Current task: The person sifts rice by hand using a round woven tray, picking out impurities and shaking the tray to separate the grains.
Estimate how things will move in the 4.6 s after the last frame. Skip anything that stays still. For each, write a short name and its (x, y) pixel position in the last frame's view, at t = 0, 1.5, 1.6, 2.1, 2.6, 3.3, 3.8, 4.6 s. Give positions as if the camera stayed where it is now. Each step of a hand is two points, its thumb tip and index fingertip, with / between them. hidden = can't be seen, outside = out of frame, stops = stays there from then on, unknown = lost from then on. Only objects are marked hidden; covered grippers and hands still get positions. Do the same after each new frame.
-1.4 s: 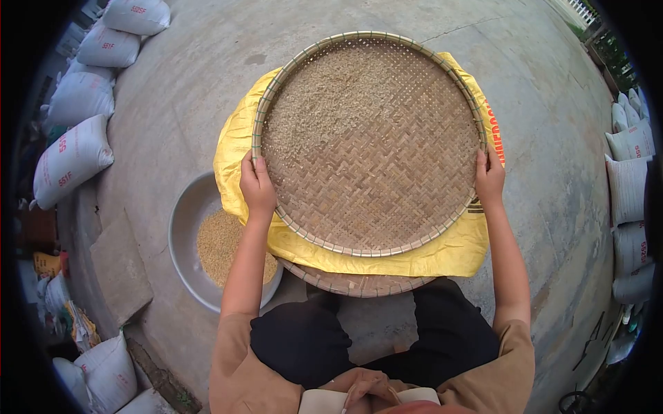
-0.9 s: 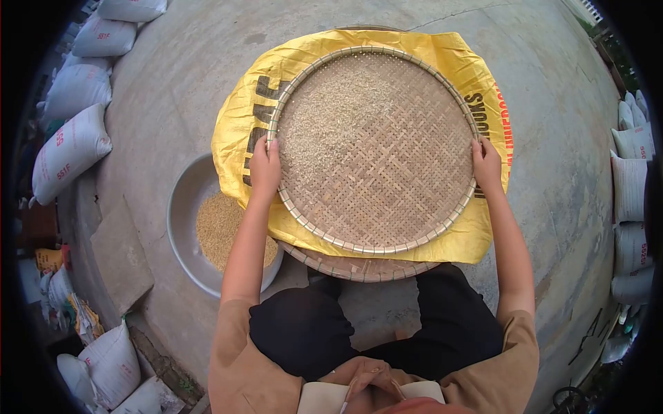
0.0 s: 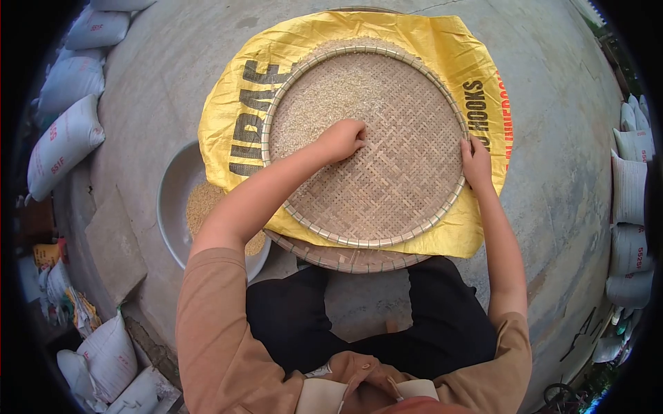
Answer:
left hand: (365, 146)/(360, 139) (213, 233)/(202, 227) (225, 232)/(217, 227) (292, 187)/(288, 181) (276, 173)/(270, 171) (287, 179)/(285, 168) (286, 184)/(282, 181) (286, 179)/(280, 176)

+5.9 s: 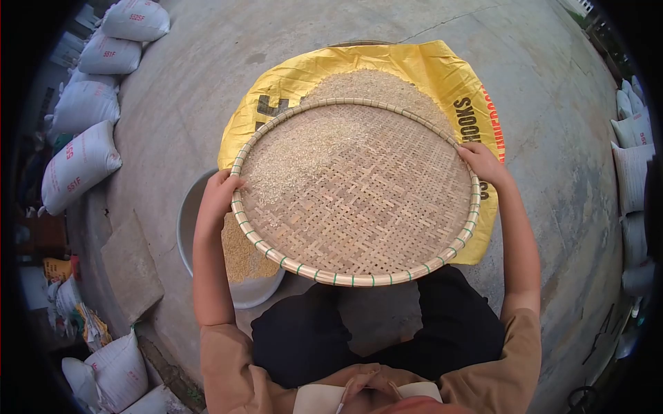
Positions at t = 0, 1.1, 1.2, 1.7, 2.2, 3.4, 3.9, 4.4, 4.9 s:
round woven bamboo sieve tray: (356, 190) (346, 197) (346, 194) (358, 174) (356, 157) (357, 152) stops
left hand: (241, 181)/(244, 178) (228, 184)/(233, 175) (233, 186)/(236, 174) (261, 193)/(254, 189) (261, 187)/(254, 184) (263, 190)/(255, 183) (266, 187)/(258, 181) stops
right hand: (457, 150)/(458, 156) (451, 160)/(451, 165) (453, 158)/(452, 161) (472, 146)/(473, 137) (475, 152)/(481, 137) stops

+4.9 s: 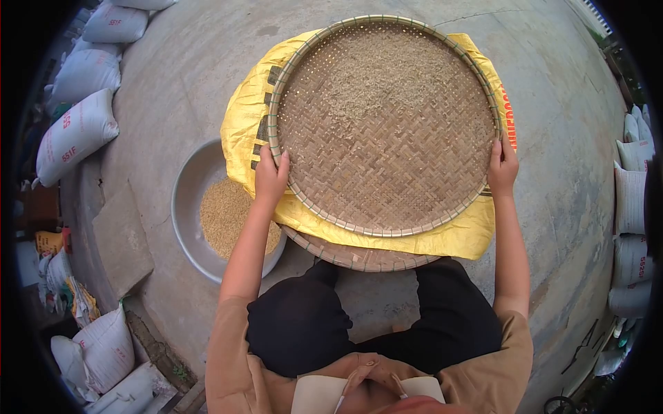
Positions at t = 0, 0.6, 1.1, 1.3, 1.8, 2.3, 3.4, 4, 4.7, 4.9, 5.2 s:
round woven bamboo sieve tray: (384, 125) (385, 125) (386, 123) (386, 123) (387, 119) (386, 116) (386, 132) (384, 166) (386, 166) (386, 154) (389, 117)
left hand: (286, 152)/(276, 147) (287, 152)/(276, 147) (287, 151)/(277, 144) (288, 150)/(277, 143) (289, 151)/(276, 143) (288, 150)/(276, 140) (287, 140)/(280, 136) (268, 131)/(275, 140) (271, 136)/(279, 141) (278, 141)/(279, 131) (279, 129)/(271, 109)
right hand: (495, 141)/(501, 129) (496, 141)/(501, 128) (496, 140)/(502, 127) (496, 140)/(503, 127) (498, 140)/(504, 126) (499, 138)/(506, 124) (492, 131)/(495, 120) (490, 133)/(484, 141) (488, 133)/(483, 141) (493, 130)/(490, 129) (501, 128)/(504, 123)

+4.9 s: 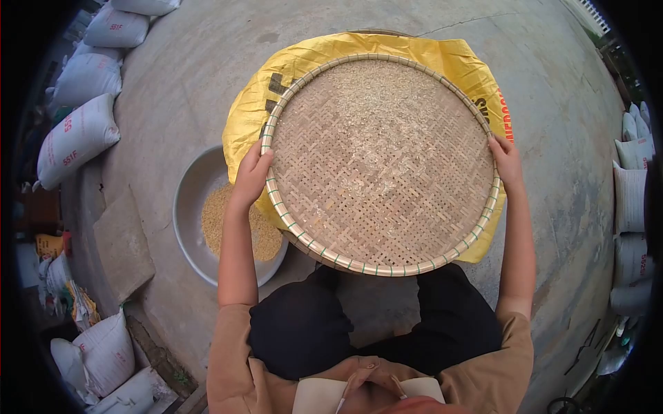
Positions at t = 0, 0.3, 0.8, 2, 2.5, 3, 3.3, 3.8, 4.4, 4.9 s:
round woven bamboo sieve tray: (380, 164) (383, 126) (385, 113) (380, 175) (378, 176) (379, 175) (381, 146) (383, 137) (389, 148) (387, 150)
left hand: (271, 152)/(274, 141) (273, 140)/(265, 120) (271, 140)/(259, 121) (265, 146)/(273, 150) (260, 144)/(266, 153) (264, 147)/(272, 145) (269, 150)/(265, 132) (273, 151)/(265, 133) (275, 153)/(269, 147) (371, 139)/(372, 128)
right hand: (490, 137)/(487, 135) (498, 134)/(501, 129) (502, 134)/(507, 127) (481, 144)/(479, 152) (482, 147)/(480, 151) (482, 145)/(481, 149) (495, 135)/(495, 129) stops

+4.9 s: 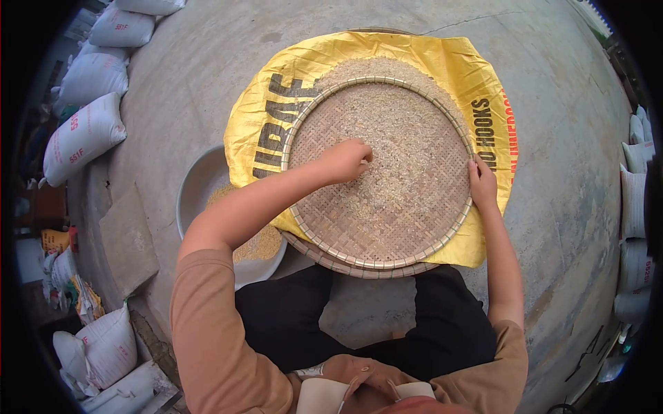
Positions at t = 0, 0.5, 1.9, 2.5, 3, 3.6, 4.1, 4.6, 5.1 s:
left hand: (365, 168)/(366, 160) (377, 159)/(372, 154) (341, 144)/(342, 141) (362, 152)/(359, 148) (357, 140)/(353, 143) (353, 131)/(350, 145) (356, 145)/(356, 139) (356, 138)/(351, 140) (334, 152)/(331, 159)

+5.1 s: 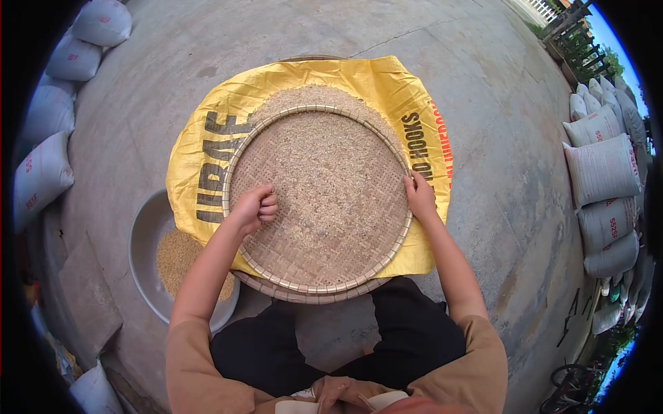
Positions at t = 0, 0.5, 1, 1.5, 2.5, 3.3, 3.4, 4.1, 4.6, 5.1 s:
left hand: (270, 186)/(268, 194) (264, 205)/(254, 222) (189, 247)/(181, 241) (196, 215)/(166, 198) (234, 217)/(207, 203) unknown
right hand: (404, 178)/(410, 171) (404, 178)/(411, 171) (404, 178)/(410, 171) (385, 174)/(384, 161) (349, 156)/(352, 151) (343, 175)/(349, 169) (343, 175)/(349, 168) (341, 169)/(346, 162) (253, 183)/(247, 167) (336, 169)/(339, 164)

